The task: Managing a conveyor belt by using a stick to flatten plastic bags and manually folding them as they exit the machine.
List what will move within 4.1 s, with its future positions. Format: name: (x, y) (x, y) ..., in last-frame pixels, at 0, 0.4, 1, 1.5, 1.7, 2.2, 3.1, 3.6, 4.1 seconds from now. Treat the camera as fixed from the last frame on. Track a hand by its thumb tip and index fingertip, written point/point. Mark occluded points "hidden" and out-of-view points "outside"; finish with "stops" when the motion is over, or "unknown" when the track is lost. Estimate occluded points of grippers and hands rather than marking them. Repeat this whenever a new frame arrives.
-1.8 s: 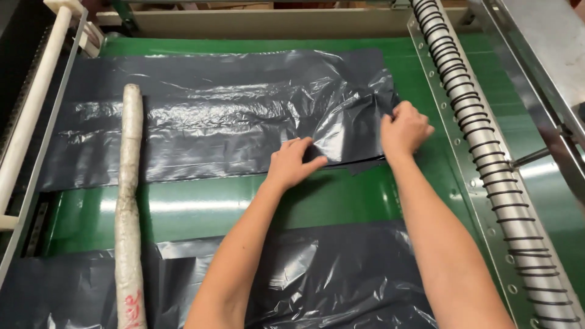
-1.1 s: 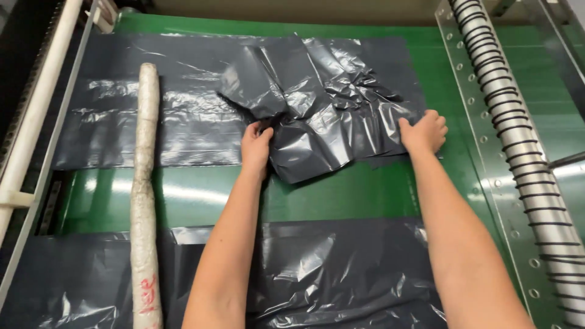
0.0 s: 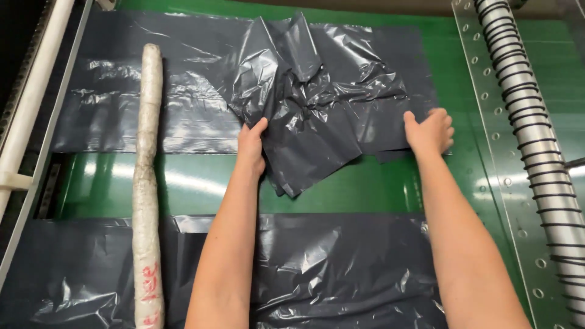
long white wrapped stick: (144, 196) (144, 196) (144, 196) (144, 196) (144, 196) (144, 196) (144, 196) (143, 203) (141, 239)
dark gray plastic bag: (270, 96) (279, 94) (272, 98) (287, 98) (284, 94) (277, 89) (264, 86) (237, 126) (237, 126)
left hand: (267, 117)/(262, 112) (266, 115)/(261, 111) (270, 118)/(265, 112) (269, 117)/(268, 113) (272, 114)/(268, 110) (316, 90)/(305, 86) (283, 132)/(269, 101) (193, 193)/(164, 160) (179, 171)/(149, 141)
right hand: (405, 113)/(425, 113) (352, 101)/(344, 106) (375, 116)/(401, 114) (463, 89)/(468, 64) (386, 108)/(392, 81) (393, 71)/(405, 43) (427, 59)/(430, 44) (346, 185)/(339, 171) outside/(207, 297)

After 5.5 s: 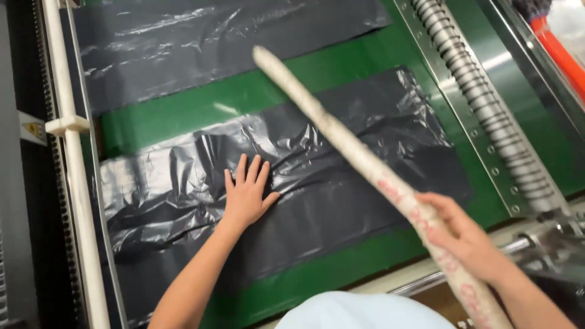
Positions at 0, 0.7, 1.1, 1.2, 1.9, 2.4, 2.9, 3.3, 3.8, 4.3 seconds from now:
long white wrapped stick: (384, 181) (466, 242) (354, 268) (371, 253) (363, 267) (433, 236) (503, 237) (420, 202) hidden hidden
dark gray plastic bag: (283, 192) (312, 184) (319, 169) (322, 168) (321, 168) (300, 187) (285, 173) stops
left hand: (279, 193)/(268, 163) (329, 217)/(324, 190) (237, 200)/(216, 177) (235, 194)/(211, 176) (218, 132)/(212, 135) (261, 185)/(242, 161) (232, 210)/(202, 194) (311, 290)/(298, 258) outside outside
right hand: (428, 227)/(419, 196) (502, 320)/(503, 281) outside/(426, 311) outside/(437, 298) outside/(460, 321) outside/(492, 306) (541, 313)/(534, 279) (447, 268)/(450, 216) unknown

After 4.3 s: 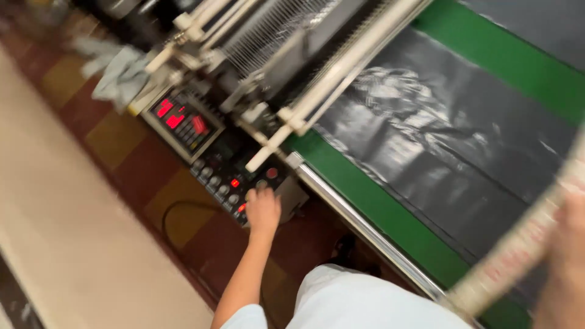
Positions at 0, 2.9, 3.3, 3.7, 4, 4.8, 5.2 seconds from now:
long white wrapped stick: hidden outside outside (497, 79) (412, 81) (464, 61) outside
left hand: (280, 197)/(270, 195) outside outside (519, 82)/(510, 55) (429, 86)/(410, 55) (481, 71)/(468, 48) outside

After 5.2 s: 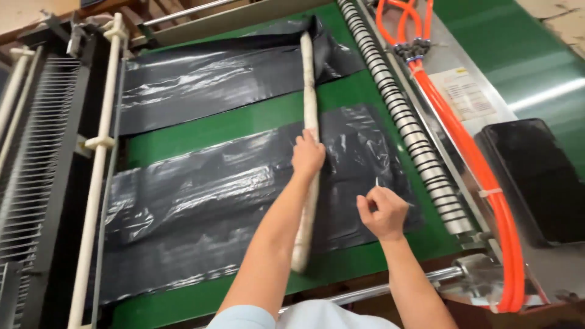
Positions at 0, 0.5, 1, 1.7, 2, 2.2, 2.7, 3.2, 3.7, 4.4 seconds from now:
long white wrapped stick: (312, 142) (277, 136) (58, 194) (309, 140) (298, 137) (228, 144) (70, 212) (253, 156) (288, 156) (78, 210)
left hand: (316, 146)/(305, 134) (280, 132)/(269, 119) (77, 199)/(51, 190) (314, 144)/(299, 135) (303, 132)/(292, 125) (233, 141)/(220, 131) (83, 210)/(55, 202) (260, 160)/(248, 151) (293, 154)/(285, 140) (85, 204)/(58, 198)
right hand: (357, 193)/(369, 209) (346, 210)/(347, 204) (328, 204)/(337, 212) (397, 190)/(394, 213) (351, 197)/(356, 191) (347, 214)/(350, 194) (339, 201)/(339, 208) (366, 199)/(372, 221) (342, 218)/(342, 201) (328, 208)/(327, 210)

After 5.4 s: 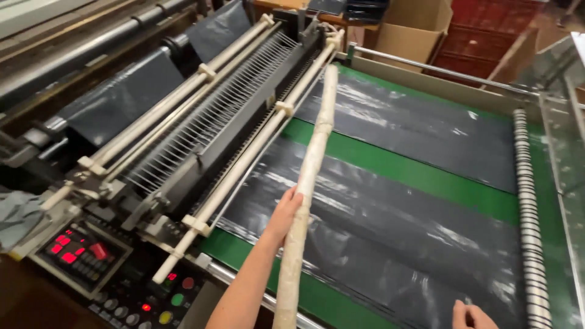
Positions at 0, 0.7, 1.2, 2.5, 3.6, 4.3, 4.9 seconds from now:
long white wrapped stick: (305, 187) (286, 180) (281, 143) (385, 187) (277, 150) (459, 252) (302, 147)
left hand: (302, 196)/(301, 187) (287, 180)/(289, 171) (285, 153)/(277, 136) (391, 190)/(387, 176) (282, 158)/(272, 145) (467, 259)/(456, 237) (304, 160)/(297, 146)
right hand: (458, 303)/(459, 324) (421, 305)/(424, 287) (425, 308)/(425, 302) (424, 302)/(433, 288) (452, 326)/outside (463, 328)/outside (432, 328)/(440, 317)

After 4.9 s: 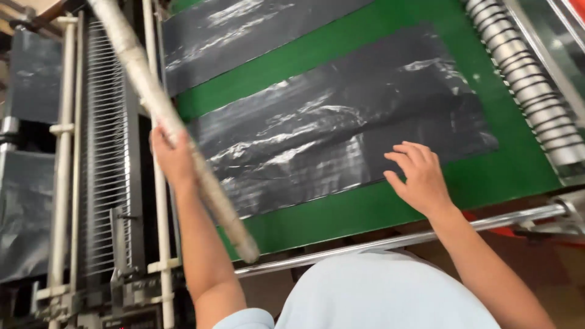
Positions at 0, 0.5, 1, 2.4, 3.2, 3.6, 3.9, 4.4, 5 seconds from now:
long white wrapped stick: (168, 123) (160, 128) (361, 87) (282, 98) (235, 95) (123, 156) (186, 122) (368, 79) (177, 129)
left hand: (182, 132)/(164, 126) (174, 131)/(159, 129) (357, 89)/(353, 78) (284, 98)/(270, 94) (242, 100)/(226, 88) (134, 158)/(114, 156) (197, 121)/(179, 118) (379, 79)/(360, 71) (187, 133)/(168, 126)
right hand: (388, 171)/(387, 158) (387, 171)/(392, 175) (399, 169)/(409, 178) (401, 172)/(404, 167) (391, 180)/(397, 161) (385, 192)/(389, 171) (392, 183)/(393, 174) (423, 152)/(426, 158) (368, 141)/(372, 122)

